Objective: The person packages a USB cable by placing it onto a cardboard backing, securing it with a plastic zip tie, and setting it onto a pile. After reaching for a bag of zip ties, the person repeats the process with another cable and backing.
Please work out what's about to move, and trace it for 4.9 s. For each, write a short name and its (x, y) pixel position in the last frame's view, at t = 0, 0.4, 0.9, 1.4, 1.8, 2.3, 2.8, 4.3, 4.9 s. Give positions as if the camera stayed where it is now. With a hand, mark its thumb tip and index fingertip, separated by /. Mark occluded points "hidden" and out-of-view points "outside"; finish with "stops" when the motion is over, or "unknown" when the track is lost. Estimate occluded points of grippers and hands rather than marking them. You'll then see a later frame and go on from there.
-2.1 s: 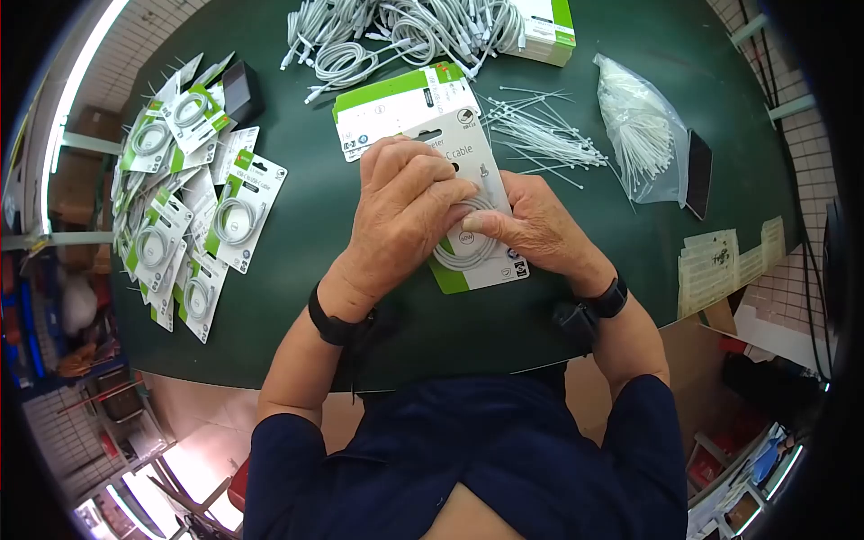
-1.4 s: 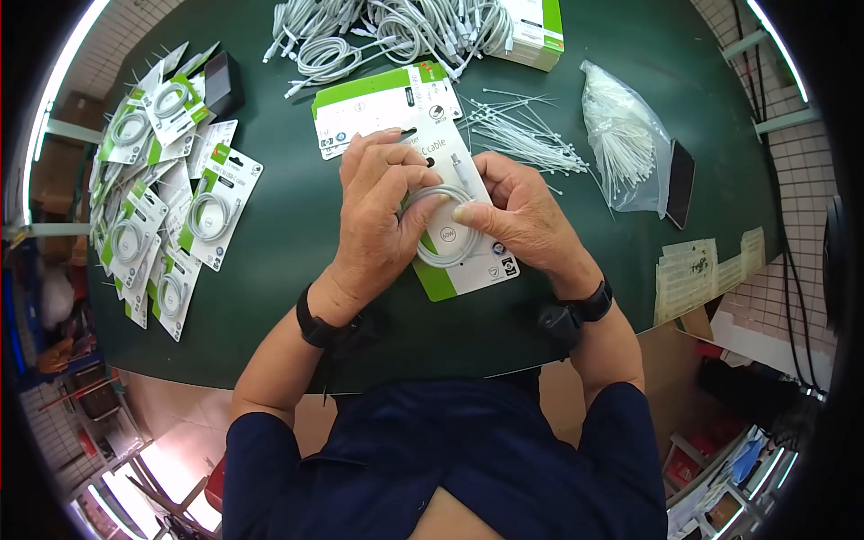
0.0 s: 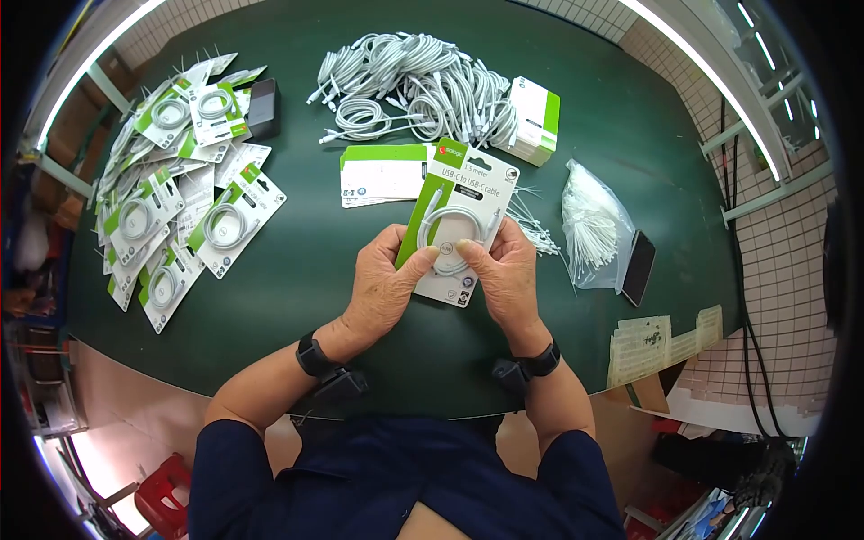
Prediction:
green and white card with coiled USB cable: (456, 224) (447, 268) (438, 240) (444, 256) (444, 257) (416, 193) (423, 203) (418, 240) (406, 228)
white zip tie: hidden hidden hidden hidden hidden hidden (507, 248) (495, 253) (480, 287)
left hand: (433, 247)/(431, 241) (414, 276)/(434, 241) (440, 232)/(419, 166) (435, 243)/(429, 192) (440, 249)/(439, 224) (405, 197)/(407, 176) (425, 221)/(423, 199) (424, 265)/(423, 248) (418, 266)/(405, 252)
right hand: (461, 241)/(468, 219) (482, 248)/(513, 209) (460, 257)/(469, 227) (456, 251)/(458, 239) (456, 256)/(457, 237) (508, 237)/(514, 231) (513, 250)/(519, 247) (496, 228)/(492, 221) (454, 284)/(458, 266)

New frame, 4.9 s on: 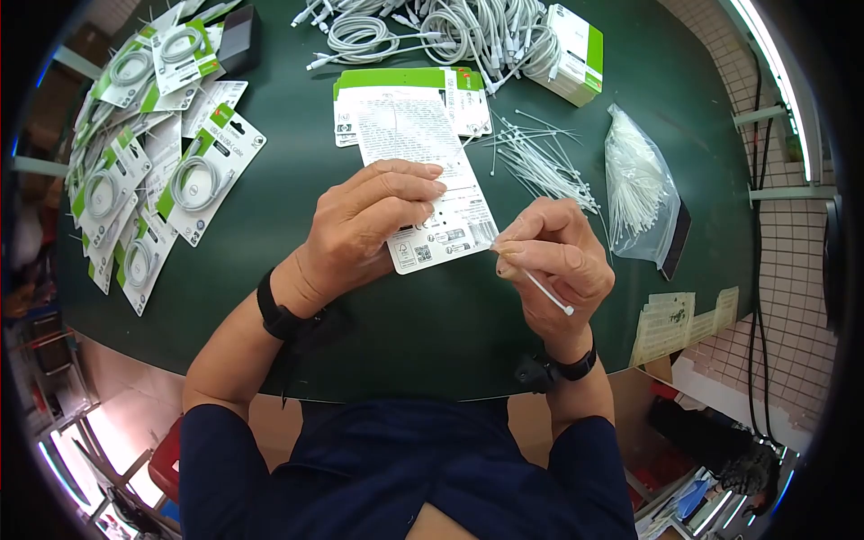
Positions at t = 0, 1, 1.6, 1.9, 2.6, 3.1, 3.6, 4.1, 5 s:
green and white card with coiled USB cable: (421, 178) hidden (440, 231) (458, 290) (459, 255) (471, 249) (458, 226) (458, 232) (469, 261)
white zip tie: (527, 273) (504, 262) (500, 255) (525, 269) (501, 249) (484, 236) (464, 264) (473, 267) (500, 233)
right hand: (488, 261)/(500, 244) (471, 262)/(480, 249) (484, 271)/(485, 252) (511, 283)/(508, 272) (472, 244)/(471, 241) (477, 235)/(504, 237) (442, 290)/(478, 291) (456, 291)/(496, 292) (489, 238)/(512, 228)

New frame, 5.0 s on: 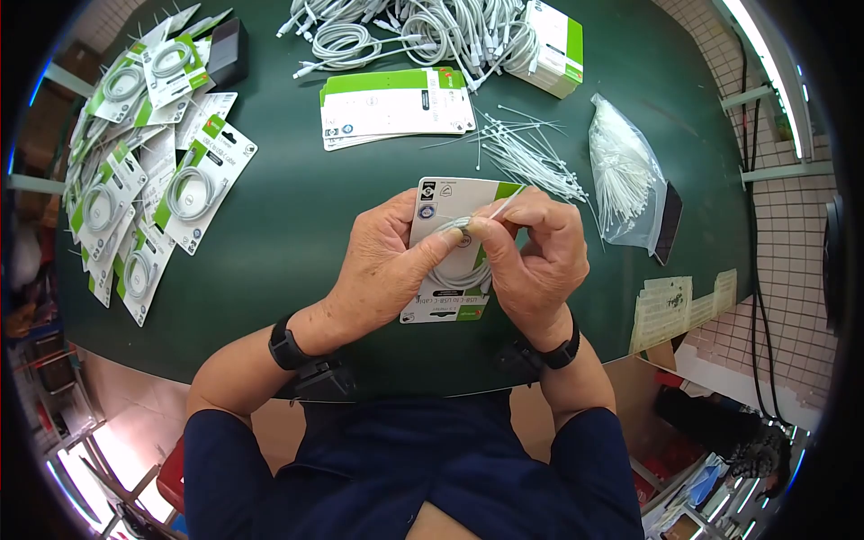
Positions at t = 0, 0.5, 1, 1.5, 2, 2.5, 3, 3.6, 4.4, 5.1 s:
green and white card with coiled USB cable: (456, 251) (453, 249) (453, 241) (452, 242) (453, 241) (453, 241) (456, 245) (450, 253) (481, 269) (461, 274)
white zip tie: (483, 221) (485, 209) (470, 243) (471, 247) (473, 246) (470, 246) (484, 236) (478, 236) (485, 268) (462, 260)
left hand: (456, 233)/(464, 205) (456, 229)/(463, 200) (449, 223)/(455, 195) (451, 225)/(459, 194) (451, 226)/(459, 196) (450, 227)/(456, 198) (457, 235)/(462, 199) (457, 241)/(460, 208) (473, 268)/(473, 230) (472, 264)/(462, 226)
right hand: (473, 227)/(494, 215) (485, 215)/(489, 201) (472, 244)/(470, 238) (471, 235)/(474, 231) (470, 234)/(477, 229) (468, 229)/(471, 225) (482, 220)/(485, 209) (483, 226)/(478, 211) (501, 212)/(494, 230) (465, 207)/(486, 208)

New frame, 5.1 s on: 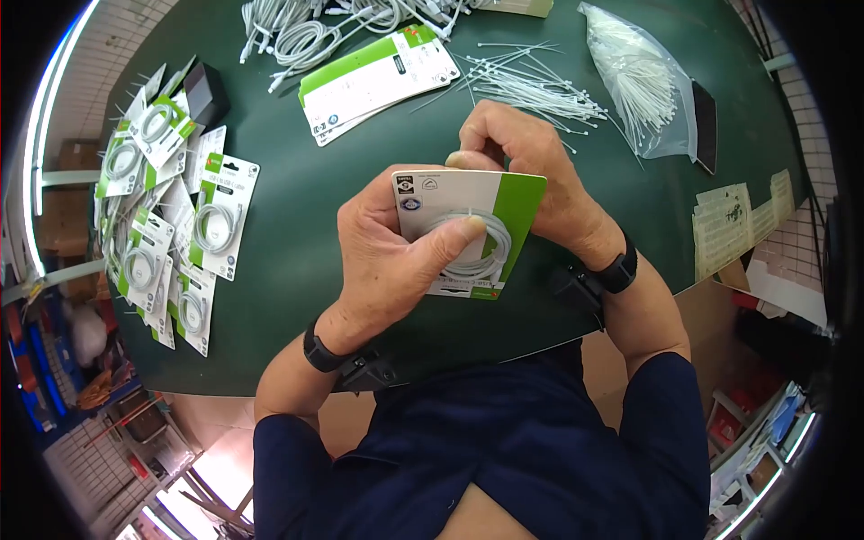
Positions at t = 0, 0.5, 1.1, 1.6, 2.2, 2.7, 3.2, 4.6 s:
green and white card with coiled USB cable: (464, 232) (436, 195) (451, 198) (456, 148) (451, 141) (455, 133) (301, 158) (143, 211)
white zip tie: (470, 216) (416, 158) (419, 158) (445, 106) (430, 90) hidden hidden hidden
left hand: (472, 219)/(453, 181) (412, 158)/(398, 136) (402, 151)/(408, 123) (453, 172)/(442, 132) (431, 151)/(430, 108) (425, 193)/(391, 136) (280, 266)/(280, 254) unknown
right hand: (456, 159)/(480, 153) (482, 117)/(466, 111) (448, 167)/(431, 144) (469, 130)/(467, 98) (459, 158)/(449, 123) (471, 126)/(455, 117) (431, 204)/(420, 187) (421, 178)/(421, 178)

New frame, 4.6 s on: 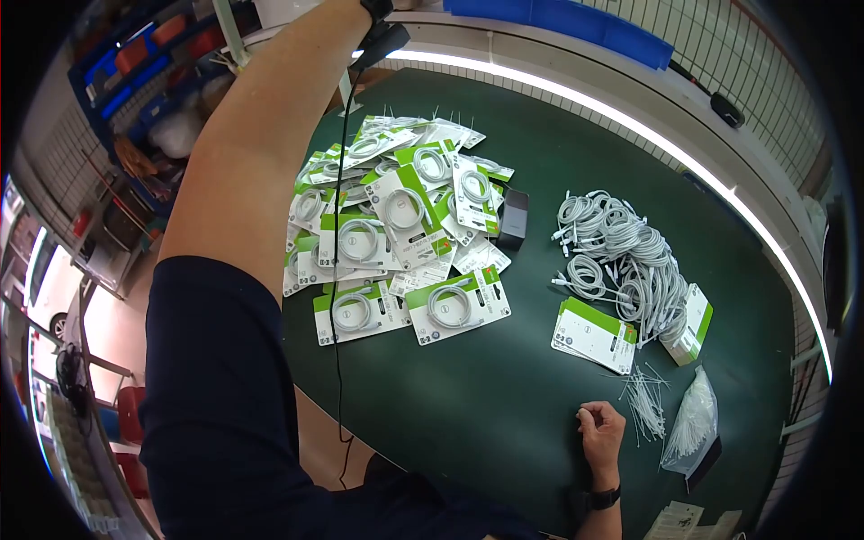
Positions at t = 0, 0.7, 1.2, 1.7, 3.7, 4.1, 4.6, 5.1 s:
large clear bag of zip ties: hidden outside (355, 5) (285, 43) (544, 432) (553, 423) (552, 420) (548, 427)

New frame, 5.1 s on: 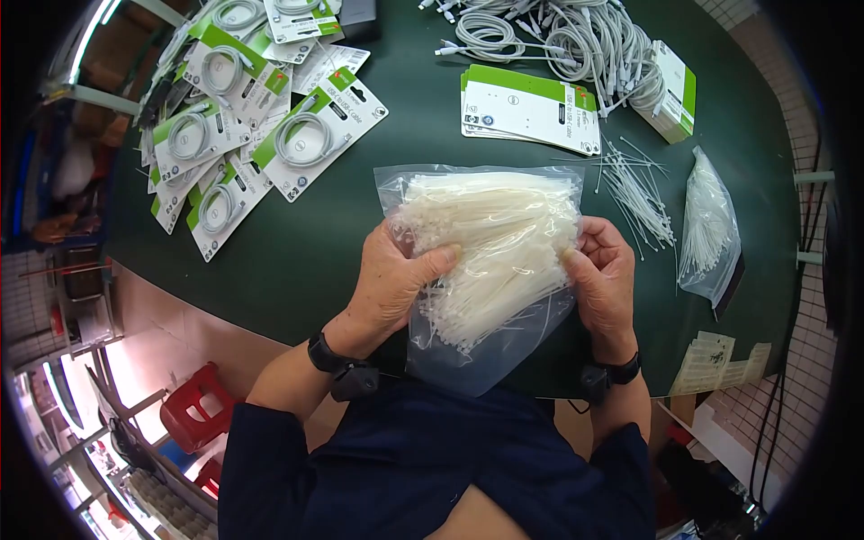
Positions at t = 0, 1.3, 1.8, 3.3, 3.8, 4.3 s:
large clear bag of zip ties: (486, 259) (516, 263) (516, 285) hidden hidden hidden
left hand: (462, 253)/(455, 205) (479, 292)/(472, 227) (492, 311)/(495, 246) (498, 264)/(509, 250) (493, 257)/(502, 241) (480, 261)/(487, 244)
right hand: (563, 251)/(565, 225) (554, 280)/(567, 227) (561, 290)/(576, 223) unknown

